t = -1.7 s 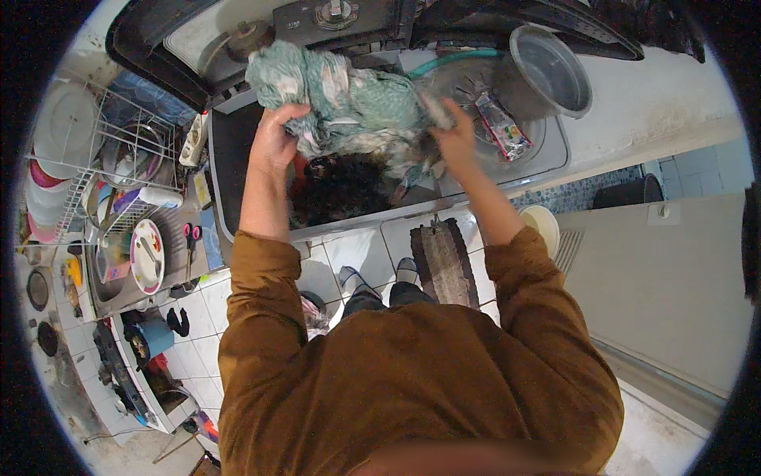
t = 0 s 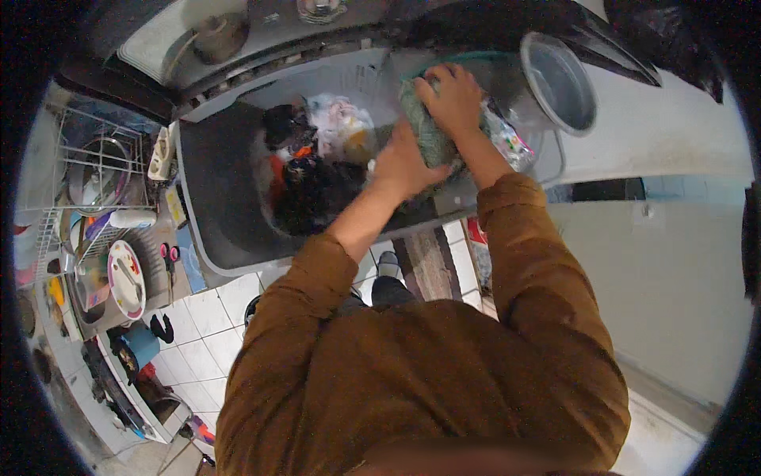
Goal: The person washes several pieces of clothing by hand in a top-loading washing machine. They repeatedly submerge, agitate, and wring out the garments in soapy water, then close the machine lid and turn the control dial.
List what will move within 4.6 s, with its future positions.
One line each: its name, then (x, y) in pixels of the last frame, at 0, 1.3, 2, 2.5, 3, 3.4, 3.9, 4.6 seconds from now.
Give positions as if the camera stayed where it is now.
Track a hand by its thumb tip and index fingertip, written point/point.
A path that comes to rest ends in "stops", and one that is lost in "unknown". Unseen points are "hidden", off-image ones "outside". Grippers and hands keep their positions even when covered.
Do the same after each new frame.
green patterned garment: (430, 125) (426, 134) (417, 154) (427, 165) (396, 157) (385, 163) (398, 165) (406, 181)
left hand: (443, 176)/(400, 113) (440, 174)/(405, 120) (440, 181)/(400, 123) (430, 156)/(426, 143) (429, 149)/(428, 142) (441, 140)/(432, 143) (438, 149)/(432, 154) (281, 186)/(274, 171)
right hand: (425, 95)/(435, 88) (417, 90)/(433, 95) (425, 155)/(443, 144) (433, 159)/(443, 152) (441, 156)/(447, 147) (445, 161)/(457, 141) (444, 161)/(447, 146) (437, 166)/(439, 121)

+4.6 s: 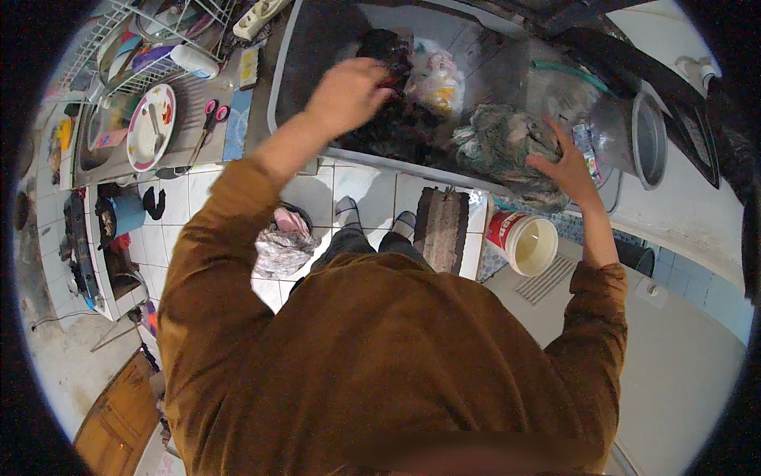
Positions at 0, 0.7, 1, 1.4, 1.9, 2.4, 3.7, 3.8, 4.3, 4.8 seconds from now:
green patterned garment: (505, 149) (353, 49) hidden hidden hidden hidden hidden hidden hidden hidden
tan garment: hidden hidden hidden hidden hidden hidden (428, 100) (426, 96) (415, 76) (442, 47)
gray and yellow garment: (442, 101) (442, 101) (442, 101) (429, 102) (377, 66) (364, 82) stops
left hand: (388, 93)/(387, 77) (326, 112)/(321, 107) (316, 114)/(316, 109) (310, 116)/(313, 112) (308, 116)/(312, 110) (302, 124)/(308, 116) (307, 119)/(311, 112) (308, 117)/(311, 111) (313, 110)/(311, 107) (319, 104)/(315, 101)
right hand: (532, 151)/(548, 118) (406, 47)/(414, 45) (451, 103)/(462, 96) (417, 105)/(425, 98) (345, 80)/(355, 70) (436, 99)/(443, 92) (436, 100)/(430, 104) (433, 96)/(428, 99) (416, 71)/(416, 64) (457, 40)/(453, 26)

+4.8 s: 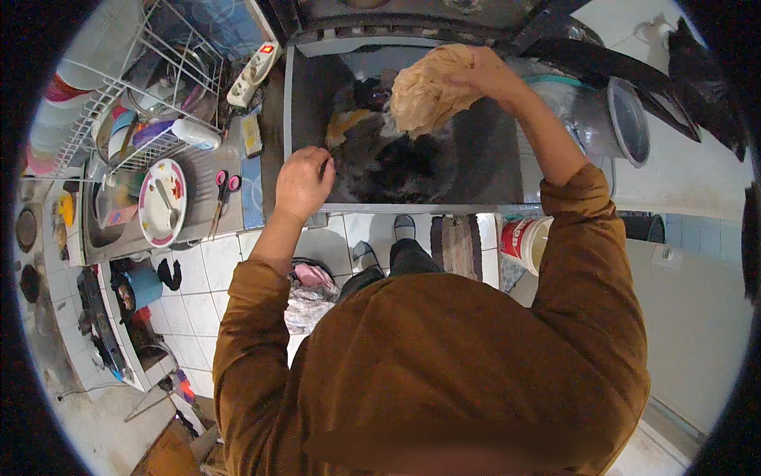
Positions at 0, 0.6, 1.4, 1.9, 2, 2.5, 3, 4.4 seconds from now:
tan garment: (433, 90) (525, 107) (540, 139) (561, 128) stops
dark washing machine lid with window: (398, 17) (398, 17) outside outside outside (431, 59) (426, 66) (428, 57)
right hand: (443, 79)/(436, 66) (563, 78)/(552, 49) (564, 140)/(565, 121) unknown

